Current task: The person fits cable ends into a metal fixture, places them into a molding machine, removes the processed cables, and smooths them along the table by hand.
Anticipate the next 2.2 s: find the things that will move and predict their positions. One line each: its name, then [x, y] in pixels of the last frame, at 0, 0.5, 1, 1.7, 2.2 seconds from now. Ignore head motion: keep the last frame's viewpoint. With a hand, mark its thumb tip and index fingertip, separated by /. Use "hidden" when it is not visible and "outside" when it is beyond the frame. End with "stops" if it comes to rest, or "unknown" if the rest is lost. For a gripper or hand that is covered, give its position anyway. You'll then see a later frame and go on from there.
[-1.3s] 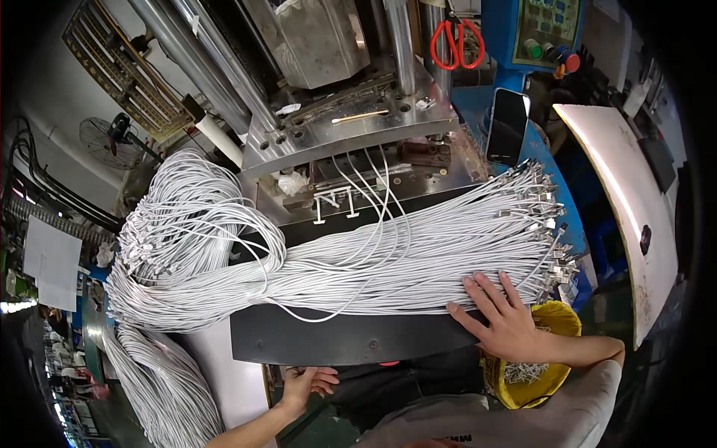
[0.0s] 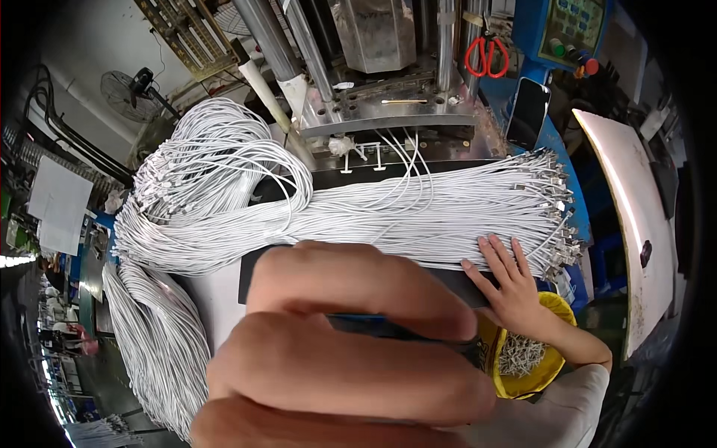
small bunch of white cables: [412, 170] [408, 168] [316, 138] [306, 130] [298, 126]
white plastic molding runner: [364, 156] [364, 156] [380, 159] [537, 301] hidden
left hand: outside/[338, 436] [452, 295]/[491, 283] [332, 200]/[336, 189] [335, 185]/[334, 179] [328, 185]/[331, 170]
right hand: [478, 309]/[467, 264] [425, 159]/[416, 156] [420, 151]/[424, 148] [512, 226]/[500, 227] [363, 188]/[360, 169]

